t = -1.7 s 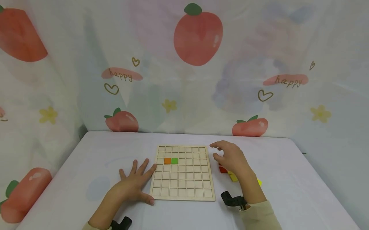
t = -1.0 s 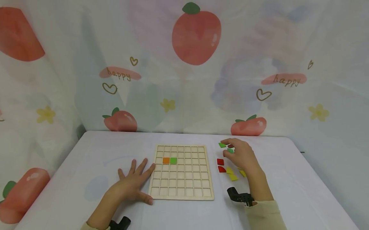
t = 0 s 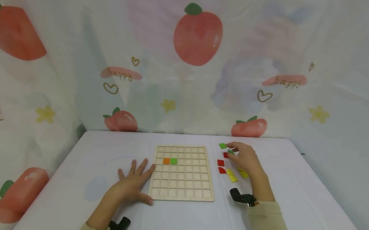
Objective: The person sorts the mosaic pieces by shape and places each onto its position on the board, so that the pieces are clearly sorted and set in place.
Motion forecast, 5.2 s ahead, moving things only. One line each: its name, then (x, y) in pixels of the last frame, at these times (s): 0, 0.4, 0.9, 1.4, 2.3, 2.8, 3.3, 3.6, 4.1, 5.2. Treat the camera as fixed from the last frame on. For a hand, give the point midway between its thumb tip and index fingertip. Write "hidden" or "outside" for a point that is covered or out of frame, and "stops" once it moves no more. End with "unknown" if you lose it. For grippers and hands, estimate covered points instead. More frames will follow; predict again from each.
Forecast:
red square tile: (221, 163) (221, 163) (221, 163) (221, 163) (220, 163) (220, 163) (220, 162) (219, 162) (219, 158) (211, 156)
right hand: (233, 149) (233, 150) (229, 156) (226, 158) (224, 160) (223, 160) (223, 161) (223, 161) (222, 157) (215, 156)

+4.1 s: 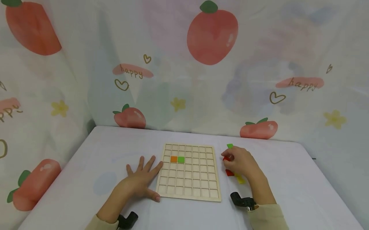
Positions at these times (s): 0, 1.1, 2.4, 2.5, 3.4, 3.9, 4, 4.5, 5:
red square tile: (227, 158) (219, 157) (202, 150) (202, 151) (197, 155) (194, 157) (193, 157) (190, 160) (189, 161)
right hand: (230, 158) (223, 157) (206, 150) (206, 151) (202, 155) (198, 157) (197, 157) (194, 160) (193, 160)

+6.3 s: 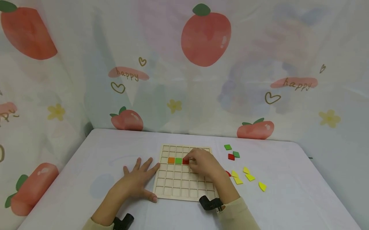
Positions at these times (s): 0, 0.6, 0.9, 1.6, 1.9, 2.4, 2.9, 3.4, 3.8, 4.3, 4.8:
right hand: (194, 161) (208, 151) (225, 149) (244, 152) (243, 154) (241, 157) (241, 154) (240, 152) (240, 152) (236, 156) (236, 156)

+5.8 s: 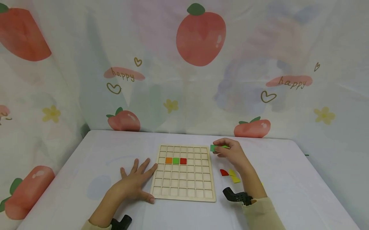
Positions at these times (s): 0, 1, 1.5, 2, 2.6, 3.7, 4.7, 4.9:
teal green square tile: (213, 148) (201, 152) (196, 156) (193, 159) (193, 161) stops
right hand: (220, 145) (208, 149) (203, 153) (200, 157) (199, 159) stops

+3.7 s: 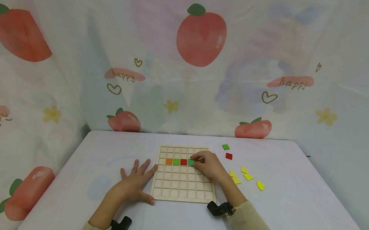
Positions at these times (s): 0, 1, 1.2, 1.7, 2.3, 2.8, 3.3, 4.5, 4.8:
right hand: (198, 161) (198, 162) (198, 161) (206, 154) (217, 148) (229, 144) (233, 144) (237, 147) (237, 148)

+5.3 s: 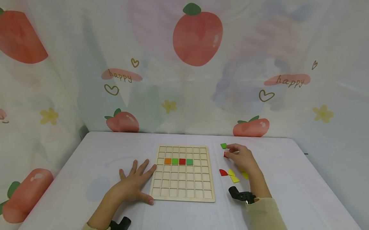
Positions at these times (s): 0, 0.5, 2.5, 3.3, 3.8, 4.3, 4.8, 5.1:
red square tile: (227, 155) (226, 154) (223, 149) (220, 150) (218, 151) (213, 152) (208, 153) (207, 155)
right hand: (232, 150) (231, 153) (229, 149) (225, 148) (223, 149) (219, 151) (215, 152) (212, 153)

